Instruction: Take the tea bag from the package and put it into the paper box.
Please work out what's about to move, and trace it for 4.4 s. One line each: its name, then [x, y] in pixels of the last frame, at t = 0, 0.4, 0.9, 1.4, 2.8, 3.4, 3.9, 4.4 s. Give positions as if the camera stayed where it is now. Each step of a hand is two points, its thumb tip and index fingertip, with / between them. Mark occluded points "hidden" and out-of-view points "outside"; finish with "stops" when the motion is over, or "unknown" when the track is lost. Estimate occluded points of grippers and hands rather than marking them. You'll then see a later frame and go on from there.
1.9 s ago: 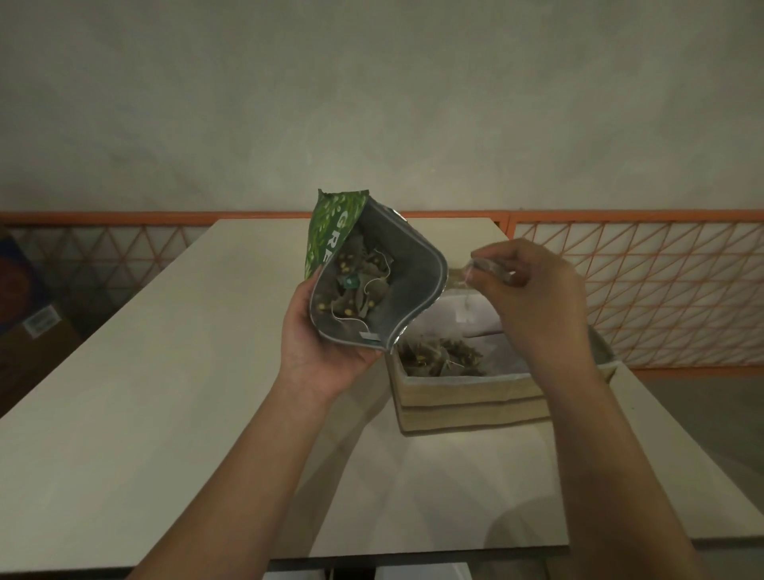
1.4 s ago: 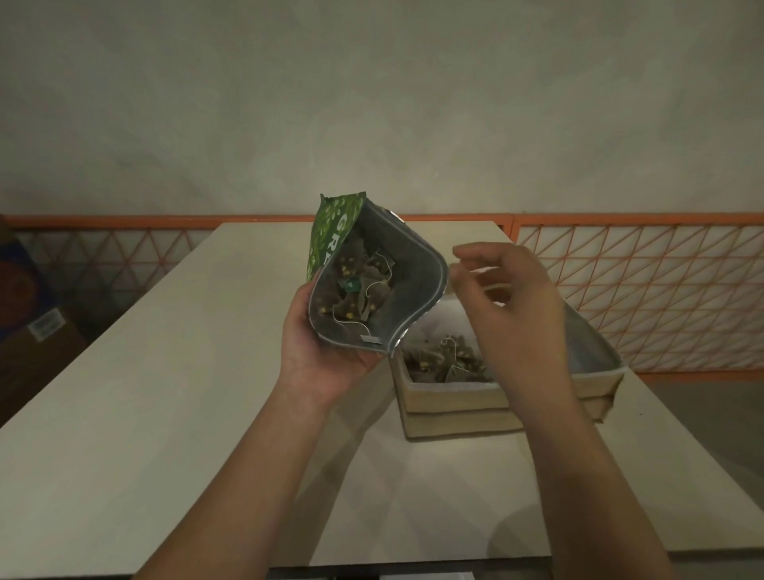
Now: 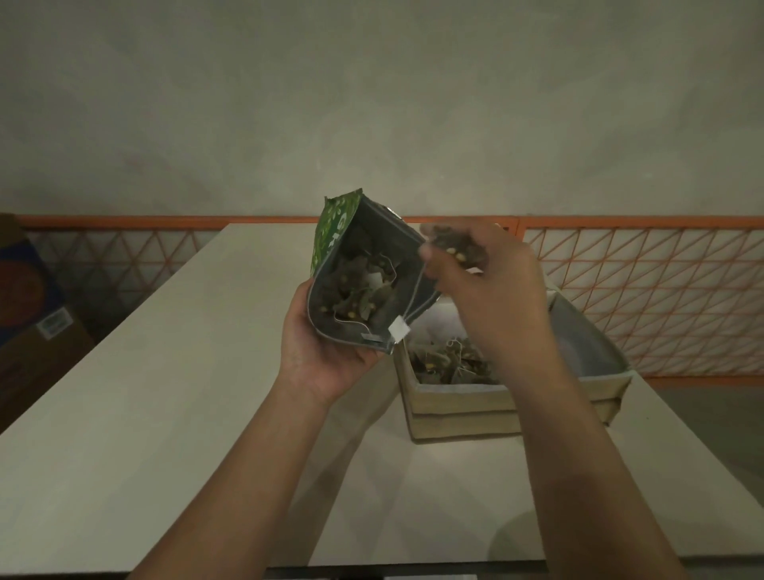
pyramid mesh tea bag: [456, 248] [514, 283] [431, 362] hidden hidden hidden hidden hidden
pyramid mesh tea bag: hidden hidden hidden hidden hidden hidden [350, 287] [465, 267]
left hand: [332, 267]/[381, 267] [341, 270]/[387, 266] [343, 275]/[388, 270] [335, 275]/[387, 278] [347, 271]/[396, 264] [335, 276]/[380, 276] [332, 279]/[374, 279] [339, 272]/[386, 266]
right hand: [426, 245]/[424, 224] [479, 279]/[493, 269] [419, 361]/[433, 365] [406, 294]/[400, 285] [485, 293]/[478, 295] [367, 287]/[355, 281] [359, 280]/[358, 279] [465, 265]/[484, 238]

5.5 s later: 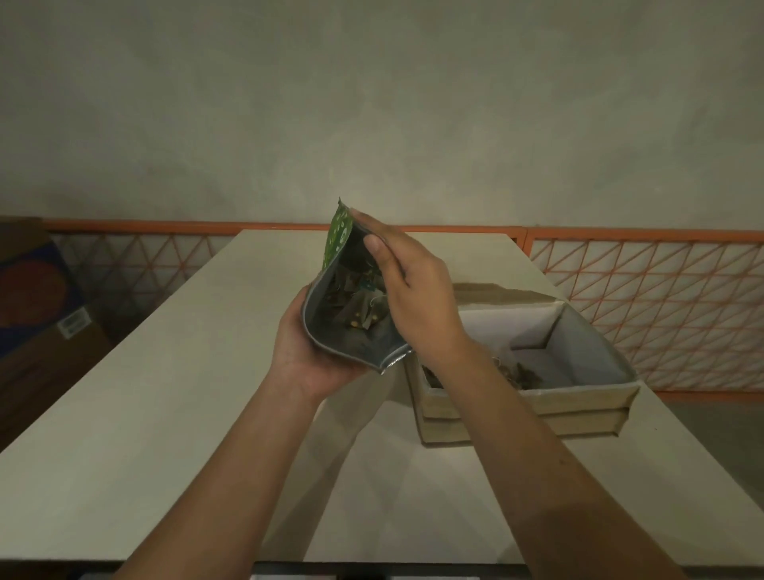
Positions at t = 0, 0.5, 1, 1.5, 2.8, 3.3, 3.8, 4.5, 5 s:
pyramid mesh tea bag: hidden hidden [377, 348] [388, 339] [501, 356] hidden hidden hidden hidden
pyramid mesh tea bag: hidden hidden hidden hidden hidden hidden [387, 332] [439, 284] [512, 301]
left hand: [341, 275]/[385, 275] [333, 247]/[378, 247] [342, 263]/[386, 260] [338, 275]/[382, 275] [347, 280]/[381, 274] [344, 282]/[386, 282] [347, 281]/[391, 280] [348, 277]/[387, 275] [355, 282]/[391, 273]
right hand: [373, 238]/[358, 213] [387, 236]/[377, 205] [390, 237]/[379, 205] [394, 292]/[422, 244] [477, 328]/[476, 348] [372, 306]/[385, 303] [378, 324]/[383, 322] [429, 283]/[448, 291] [514, 292]/[513, 289]

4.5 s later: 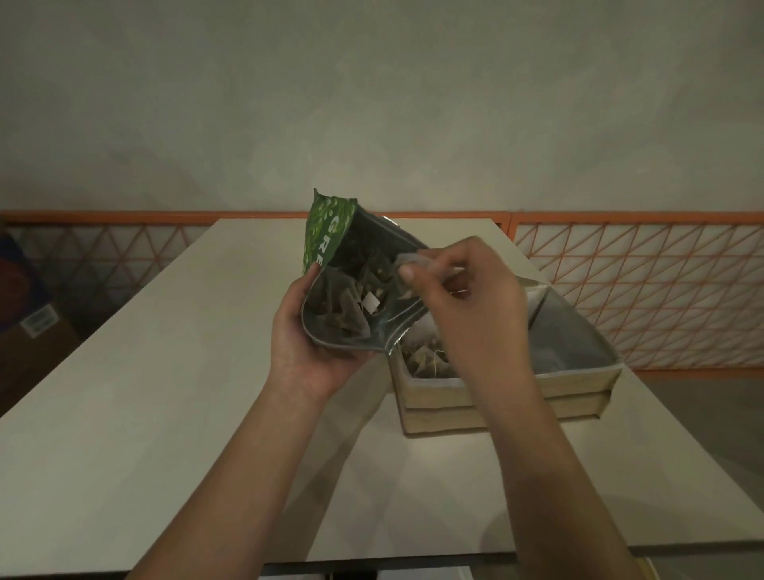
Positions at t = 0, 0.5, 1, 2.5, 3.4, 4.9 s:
pyramid mesh tea bag: [417, 269] [494, 286] [421, 357] hidden hidden hidden
right hand: [406, 268]/[427, 276] [496, 276]/[495, 274] [419, 363]/[419, 362] [488, 237]/[499, 245] [474, 294]/[463, 286] [450, 321]/[453, 323]

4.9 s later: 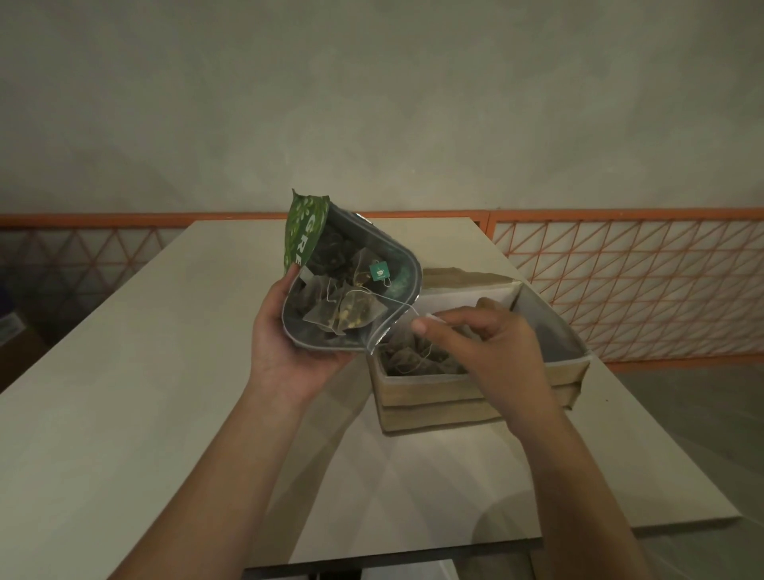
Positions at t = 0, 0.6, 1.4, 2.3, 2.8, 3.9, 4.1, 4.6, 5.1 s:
pyramid mesh tea bag: [358, 310] [373, 309] [448, 256] [436, 346] hidden hidden hidden hidden hidden
pyramid mesh tea bag: hidden hidden hidden hidden hidden [446, 252] [486, 248] [477, 260] [429, 328]
pyramid mesh tea bag: hidden hidden hidden hidden hidden [360, 311] [416, 326] [441, 334] hidden
right hand: [421, 318]/[425, 320] [426, 215]/[414, 235] [521, 161]/[503, 168] [427, 360]/[430, 342] [391, 279]/[387, 273] [436, 247]/[443, 211] [470, 241]/[478, 230] [489, 248]/[504, 240] [434, 321]/[445, 350]

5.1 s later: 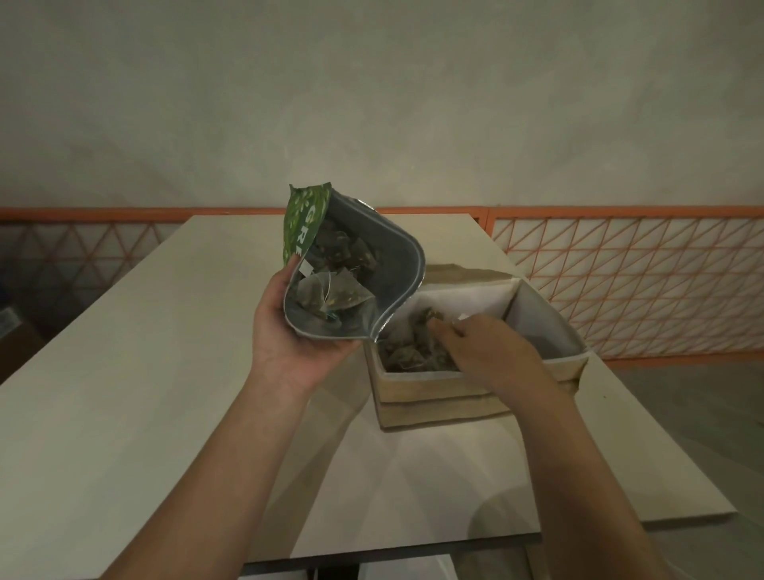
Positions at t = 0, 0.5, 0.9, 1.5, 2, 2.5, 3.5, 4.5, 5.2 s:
pyramid mesh tea bag: [346, 292] [339, 293] [336, 308] [483, 273] [432, 349] hidden hidden hidden hidden
pyramid mesh tea bag: hidden hidden hidden [313, 294] [317, 294] [313, 295] [495, 220] hidden hidden
pyramid mesh tea bag: hidden hidden hidden hidden hidden hidden [332, 292] [336, 285] [419, 281]
right hand: [433, 317]/[443, 346] [358, 288]/[354, 273] [324, 308]/[342, 299] [462, 273]/[466, 247] [426, 337]/[436, 359] [358, 277]/[357, 278] [483, 211]/[510, 183] [399, 282]/[413, 314] [476, 177]/[466, 182]

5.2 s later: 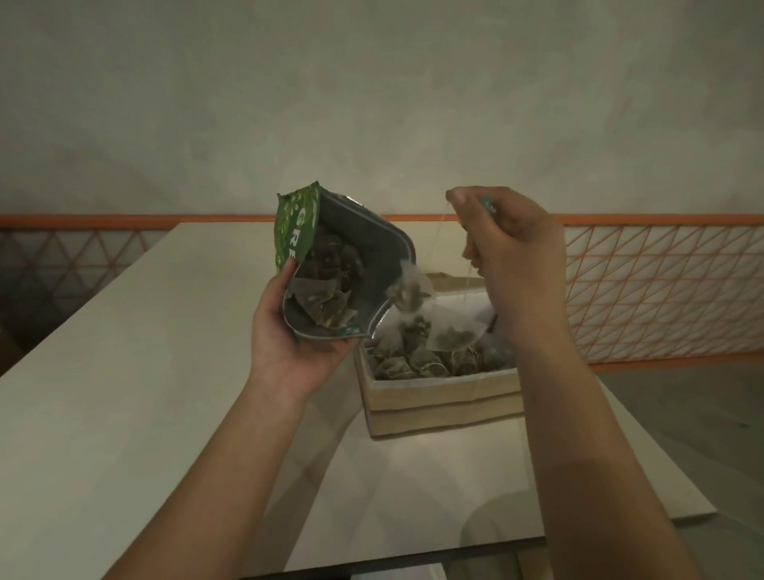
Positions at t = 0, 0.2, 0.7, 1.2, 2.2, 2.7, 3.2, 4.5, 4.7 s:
pyramid mesh tea bag: [408, 289] [461, 310] [447, 337] hidden hidden hidden hidden hidden hidden
pyramid mesh tea bag: [313, 294] [315, 295] [316, 295] [315, 294] [331, 266] [447, 254] [404, 335] hidden hidden
pyramid mesh tea bag: hidden hidden hidden hidden hidden [336, 317] [337, 317] [405, 307] [399, 330]
right hand: [463, 188]/[453, 193] [471, 204]/[467, 206] [439, 311]/[438, 321] [410, 262]/[408, 258] [341, 262]/[355, 265] [469, 232]/[467, 215] [416, 292]/[403, 306] [439, 243]/[432, 245] [414, 286]/[406, 284]

